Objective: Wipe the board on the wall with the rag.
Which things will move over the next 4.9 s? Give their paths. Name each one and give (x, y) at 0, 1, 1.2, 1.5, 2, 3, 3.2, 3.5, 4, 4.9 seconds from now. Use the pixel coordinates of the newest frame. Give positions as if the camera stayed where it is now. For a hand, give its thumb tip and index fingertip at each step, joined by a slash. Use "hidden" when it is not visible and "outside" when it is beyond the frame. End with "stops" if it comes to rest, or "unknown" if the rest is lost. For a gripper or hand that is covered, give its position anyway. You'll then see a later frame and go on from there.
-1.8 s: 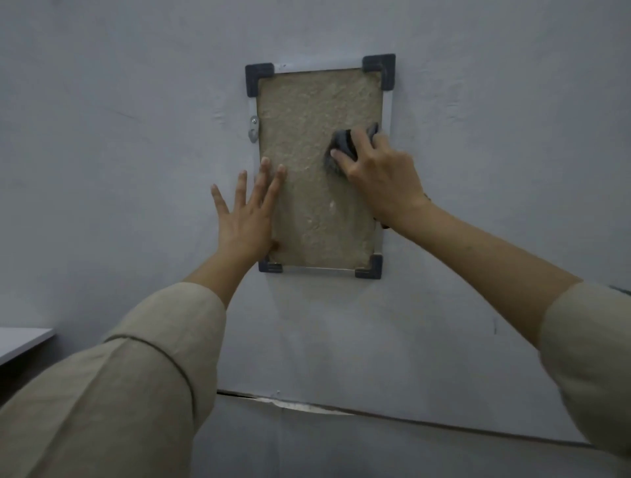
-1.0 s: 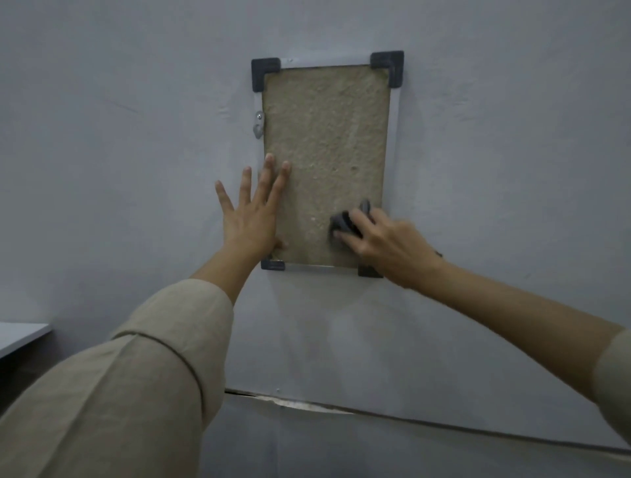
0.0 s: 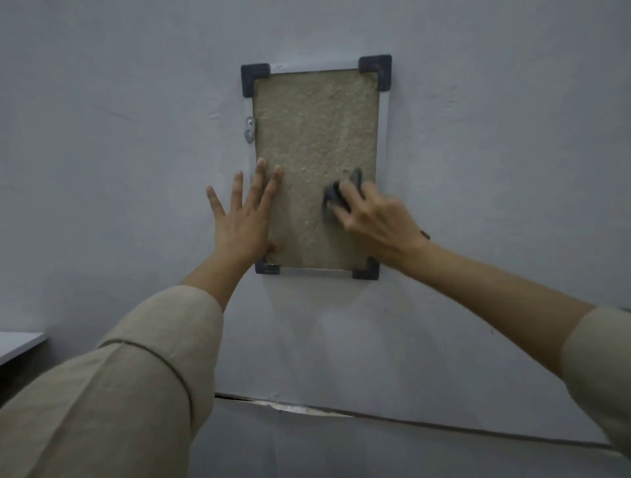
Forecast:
dark gray rag: (339, 194) (346, 169) (332, 204) (322, 193) (315, 176) (306, 207) (334, 237) (301, 206) (316, 228) (341, 160)
left hand: (281, 241)/(273, 165) (281, 242)/(274, 164) (281, 243)/(273, 165) (280, 241)/(273, 164) (279, 238)/(273, 164) (268, 259)/(271, 169) (269, 261)/(271, 169) (267, 258)/(270, 168) (270, 258)/(260, 172) (271, 254)/(256, 175)
right hand: (350, 208)/(343, 209) (358, 183)/(343, 173) (344, 220)/(327, 211) (331, 207)/(322, 206) (320, 196)/(319, 198) (316, 223)/(312, 225) (348, 249)/(331, 243) (303, 222)/(298, 228) (328, 243)/(311, 236) (356, 169)/(342, 165)

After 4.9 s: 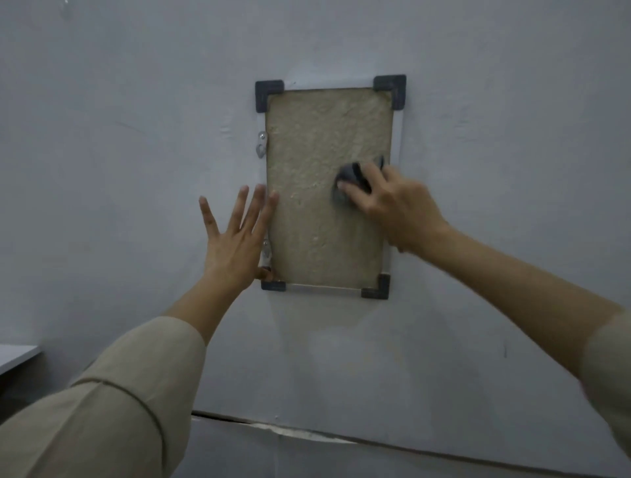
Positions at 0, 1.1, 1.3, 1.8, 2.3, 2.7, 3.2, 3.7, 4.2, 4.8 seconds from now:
dark gray rag: (354, 177) (381, 93) (373, 122) (306, 92) (393, 113) (345, 209) (349, 240) (354, 233) (355, 228) (346, 253)
right hand: (370, 187)/(354, 182) (397, 108)/(382, 86) (388, 136)/(372, 110) (301, 103)/(298, 87) (404, 135)/(394, 96) (365, 225)/(341, 219) (371, 255)/(346, 249) (372, 254)/(344, 234) (373, 249)/(343, 230) (367, 275)/(339, 259)

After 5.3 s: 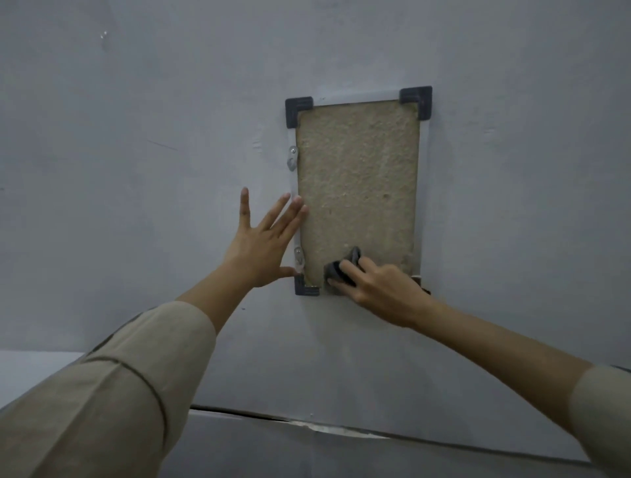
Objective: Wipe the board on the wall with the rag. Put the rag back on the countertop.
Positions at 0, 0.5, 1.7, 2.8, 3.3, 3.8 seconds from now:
dark gray rag: (340, 269) (352, 159) (407, 222) (251, 296) (142, 366) (36, 433)
left hand: (305, 267)/(304, 200) (296, 265)/(301, 203) (297, 271)/(297, 208) (230, 273)/(241, 263) (81, 327)/(132, 344) outside
right hand: (362, 286)/(341, 277) (359, 177)/(338, 153) (425, 241)/(396, 224) (268, 270)/(286, 233) (156, 311)/(162, 309) (75, 362)/(82, 357)

